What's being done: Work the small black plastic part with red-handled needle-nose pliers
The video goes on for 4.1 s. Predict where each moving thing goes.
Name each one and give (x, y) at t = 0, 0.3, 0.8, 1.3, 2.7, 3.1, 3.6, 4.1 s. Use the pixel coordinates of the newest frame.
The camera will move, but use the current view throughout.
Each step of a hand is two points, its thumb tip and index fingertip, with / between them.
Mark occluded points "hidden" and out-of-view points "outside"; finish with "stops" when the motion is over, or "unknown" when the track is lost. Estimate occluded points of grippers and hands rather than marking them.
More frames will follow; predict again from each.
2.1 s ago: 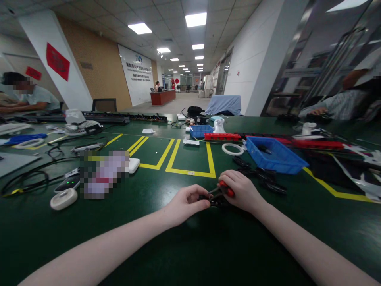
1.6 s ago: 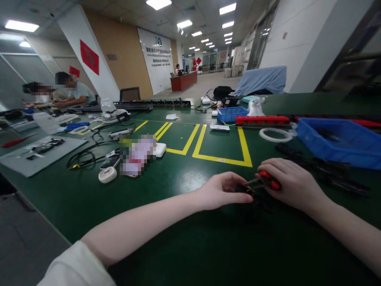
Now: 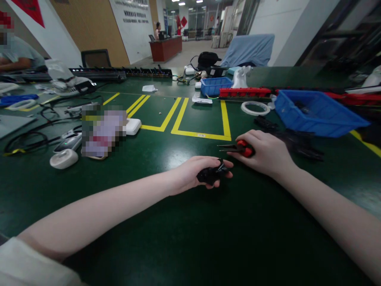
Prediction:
red-handled needle-nose pliers: (242, 149) (239, 149) (242, 149) (239, 151) (235, 157) stops
small black plastic part: (212, 173) (210, 172) (204, 166) (201, 159) stops
left hand: (222, 160)/(234, 165) (217, 159)/(228, 168) (215, 145)/(223, 164) (213, 167)/(210, 155) (207, 168)/(204, 157) stops
right hand: (234, 150)/(238, 144) (230, 153)/(235, 144) (226, 169)/(214, 164) (233, 157)/(236, 145) (227, 159)/(235, 151) stops

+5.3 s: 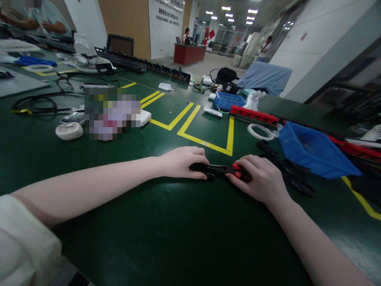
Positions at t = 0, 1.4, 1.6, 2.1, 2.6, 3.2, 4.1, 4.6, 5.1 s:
red-handled needle-nose pliers: (236, 171) (254, 177) (254, 178) (254, 181) (243, 186) stops
right hand: (229, 173)/(235, 167) (258, 188)/(268, 171) (258, 190)/(267, 176) (258, 195)/(267, 173) (250, 201)/(256, 175) (248, 201)/(255, 175) (248, 202)/(254, 177) (253, 201)/(258, 180) (250, 199)/(255, 180)

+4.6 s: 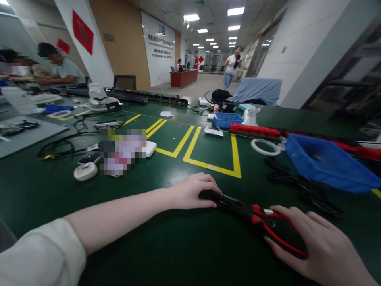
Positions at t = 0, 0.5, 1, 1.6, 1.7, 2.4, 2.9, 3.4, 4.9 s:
red-handled needle-nose pliers: (259, 217) (256, 215) (258, 214) (258, 217) (259, 217) (259, 222) (259, 223) (259, 223) (194, 179)
small black plastic part: (215, 198) (213, 195) (213, 197) (213, 199) (213, 199) (214, 210) (212, 211) (213, 208) (234, 215)
left hand: (215, 207)/(220, 196) (215, 205)/(220, 194) (215, 204)/(222, 193) (215, 209)/(224, 195) (217, 211)/(224, 195) (217, 228)/(239, 194) (217, 229)/(232, 206) (218, 234)/(225, 202) (192, 185)/(200, 175)
right hand: (270, 232)/(270, 207) (267, 230)/(266, 207) (270, 229)/(268, 207) (268, 230)/(267, 201) (268, 230)/(267, 203) (270, 235)/(268, 210) (271, 237)/(267, 211) (271, 235)/(269, 208) (235, 222)/(229, 202)

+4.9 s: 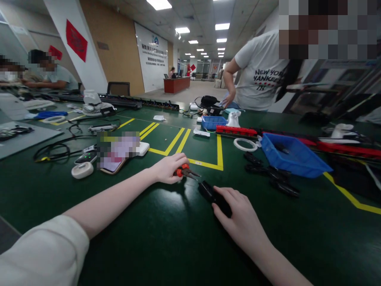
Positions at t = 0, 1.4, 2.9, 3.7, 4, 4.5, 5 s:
red-handled needle-nose pliers: (183, 172) (189, 178) (194, 185) (194, 183) stops
small black plastic part: (215, 198) (220, 197) (224, 202) (227, 202) (231, 202) (229, 198) (232, 198)
left hand: (181, 176)/(188, 168) (192, 186)/(196, 172) (195, 190)/(199, 177) (194, 189)/(198, 176) (195, 188)/(198, 175) (194, 185)/(197, 173) (192, 184)/(197, 172)
right hand: (216, 203)/(212, 189) (216, 199)/(216, 189) (224, 208)/(221, 193) (227, 206)/(225, 193) (229, 204)/(227, 192) (226, 203)/(226, 189) (229, 201)/(229, 187)

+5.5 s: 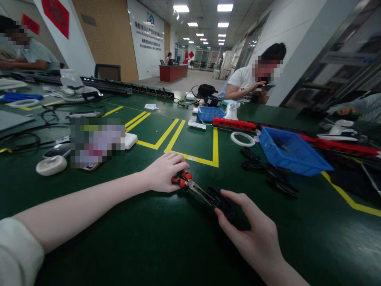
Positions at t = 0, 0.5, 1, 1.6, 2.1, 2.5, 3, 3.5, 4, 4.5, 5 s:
left hand: (183, 183)/(188, 170) (180, 185)/(183, 177) stops

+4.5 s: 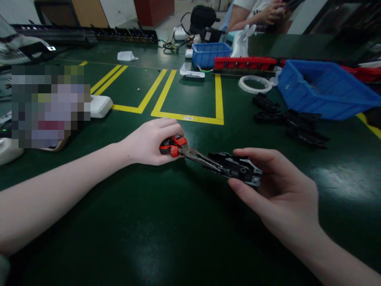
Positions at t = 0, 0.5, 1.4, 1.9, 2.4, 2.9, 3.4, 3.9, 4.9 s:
small black plastic part: (233, 168) (229, 169) (228, 169) (223, 169) (226, 172) stops
right hand: (227, 176)/(232, 152) (225, 179)/(230, 154) (224, 178)/(226, 156) (220, 182)/(221, 151) (220, 183)/(220, 159) stops

